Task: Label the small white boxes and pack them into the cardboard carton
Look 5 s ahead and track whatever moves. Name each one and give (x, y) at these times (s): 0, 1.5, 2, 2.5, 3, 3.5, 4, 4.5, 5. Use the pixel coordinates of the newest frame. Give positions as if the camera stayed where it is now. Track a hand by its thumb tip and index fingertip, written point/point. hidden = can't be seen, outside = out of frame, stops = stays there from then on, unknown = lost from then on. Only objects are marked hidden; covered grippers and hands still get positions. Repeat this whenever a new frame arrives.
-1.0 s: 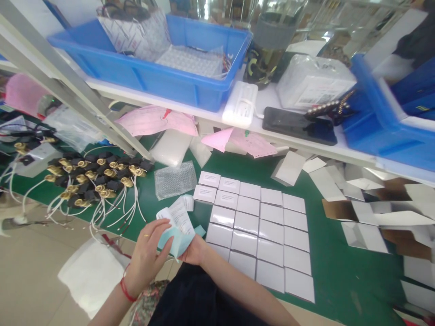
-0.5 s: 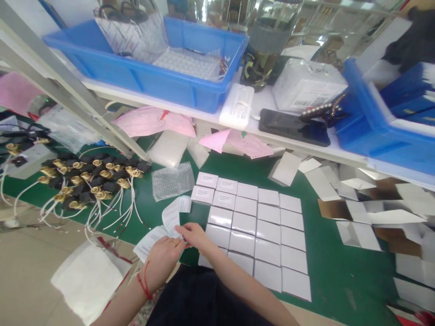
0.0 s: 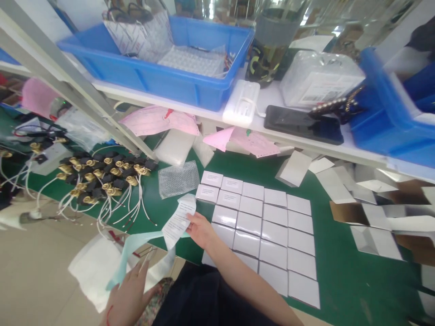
strip of white printed labels on light blue backing: (173, 229) (181, 240) (193, 238) (214, 232) (217, 235) (213, 229) (220, 234) (220, 226) (222, 229)
left hand: (151, 284)/(150, 265) (157, 286)/(156, 286) (166, 264)/(169, 268) unknown
right hand: (186, 216)/(184, 213) (202, 197)/(202, 195) (201, 252)/(197, 250) (219, 243)/(214, 238) (224, 233)/(220, 234) (222, 220)/(222, 218) (228, 222)/(227, 223) (229, 214)/(227, 216) (227, 212)/(226, 214)

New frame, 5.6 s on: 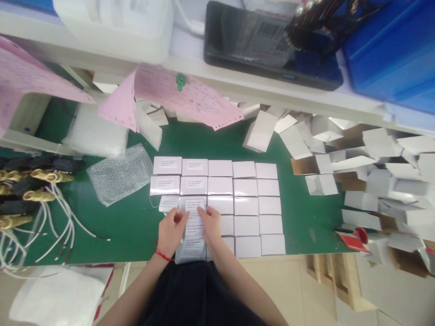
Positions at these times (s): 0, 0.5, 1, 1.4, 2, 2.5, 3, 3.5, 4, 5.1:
strip of white printed labels on light blue backing: (192, 230) (194, 239) (193, 240) (193, 242) (191, 240) (188, 255) (190, 251) (174, 245) (174, 241) (190, 255)
left hand: (189, 214)/(183, 224) (197, 220)/(203, 207) (196, 220)/(203, 207) (198, 218)/(205, 205) (185, 216)/(191, 205) (191, 243)/(185, 248) (189, 235)/(186, 238) (195, 248)/(202, 233) (196, 245)/(201, 229) (183, 242)/(190, 229)
right hand: (199, 208)/(199, 212) (199, 207)/(197, 213) (199, 207)/(197, 214) (200, 207)/(197, 215) (191, 230)/(191, 229) (192, 243)/(193, 245) (198, 233)/(198, 239) unknown

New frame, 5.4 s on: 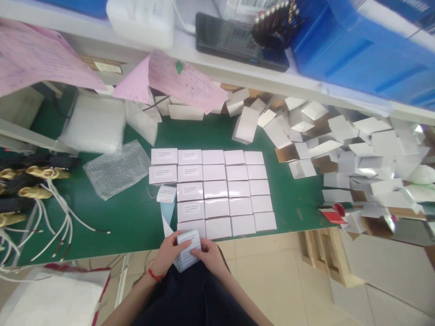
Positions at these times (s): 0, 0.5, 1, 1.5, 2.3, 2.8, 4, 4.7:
strip of white printed labels on light blue backing: (187, 247) (191, 250) (170, 231) (168, 228) (169, 228) (168, 225) (181, 193) (211, 185)
left hand: (191, 239)/(190, 235) (191, 241)/(188, 251) (193, 248)/(197, 236) (195, 246)/(202, 231) (199, 244)/(205, 230) (184, 246)/(192, 232) (177, 206)/(180, 207) (215, 163)/(211, 170)
right hand: (192, 250)/(190, 243) (197, 241)/(197, 241) (198, 233)/(197, 239) (199, 233)/(197, 240) (201, 235)/(200, 243) (196, 237)/(197, 243) (187, 187)/(185, 180) (219, 163)/(217, 166)

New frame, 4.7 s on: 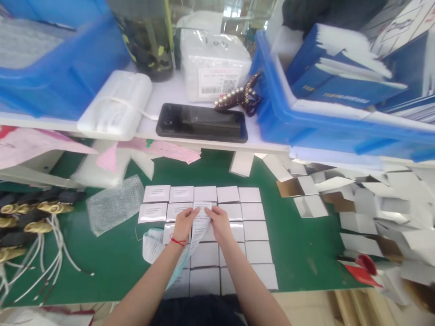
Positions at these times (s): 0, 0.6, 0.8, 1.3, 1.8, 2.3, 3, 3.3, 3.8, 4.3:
strip of white printed labels on light blue backing: (196, 234) (199, 231) (199, 230) (188, 241) (188, 246) (188, 247) (192, 238) (191, 239) (194, 255) (198, 259)
left hand: (202, 209)/(199, 214) (206, 196)/(201, 204) (205, 193)/(201, 201) (206, 196)/(209, 191) (208, 203)/(212, 193) (210, 202)/(212, 193) (204, 200)/(206, 192) (203, 199)/(205, 192) (205, 204)/(203, 198) (209, 221)/(207, 226)
right hand: (206, 209)/(205, 210) (210, 197)/(210, 200) (210, 195)/(210, 197) (212, 192)/(210, 199) (212, 192)/(210, 199) (213, 193)/(209, 200) (211, 192)/(210, 199) (208, 198)/(208, 203) (209, 218)/(210, 220) (212, 222)/(211, 222)

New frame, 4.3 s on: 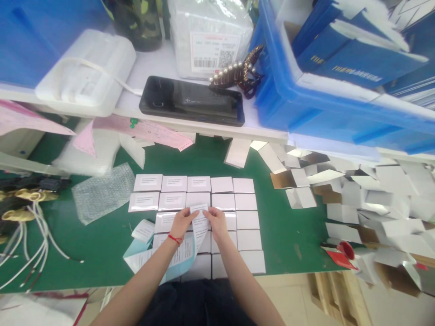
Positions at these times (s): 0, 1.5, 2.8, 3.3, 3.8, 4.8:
strip of white printed labels on light blue backing: (189, 246) (184, 251) (185, 259) (182, 261) (144, 270) (144, 269)
left hand: (200, 210)/(199, 215) (198, 211)/(207, 201) (197, 228)/(196, 226) (198, 224)/(193, 233) (199, 231)/(204, 223) (201, 231)/(207, 219)
right hand: (204, 211)/(203, 211) (206, 201)/(203, 206) (200, 233)/(199, 231) (202, 225)/(201, 225) (203, 220)/(201, 226) (206, 221)/(202, 227)

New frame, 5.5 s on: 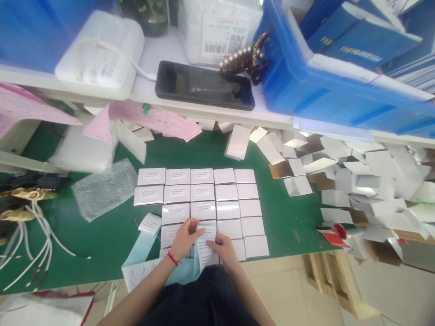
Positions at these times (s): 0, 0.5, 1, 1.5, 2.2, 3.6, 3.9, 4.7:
strip of white printed labels on light blue backing: (190, 261) (164, 276) (156, 277) (154, 277) (154, 276) (159, 284) (153, 285) (152, 285)
left hand: (203, 229)/(201, 223) (207, 241)/(207, 243) (203, 240)/(201, 241) (211, 247)/(216, 233) (211, 246)/(214, 230) (209, 267)/(206, 279) (201, 269)/(197, 275) (210, 275)/(217, 258)
right hand: (207, 242)/(205, 236) (209, 238)/(208, 241) (212, 232)/(210, 238) (213, 233)/(209, 237) (213, 232)/(210, 239) (215, 265)/(214, 266) (213, 258)/(213, 263) (213, 258)/(213, 267)

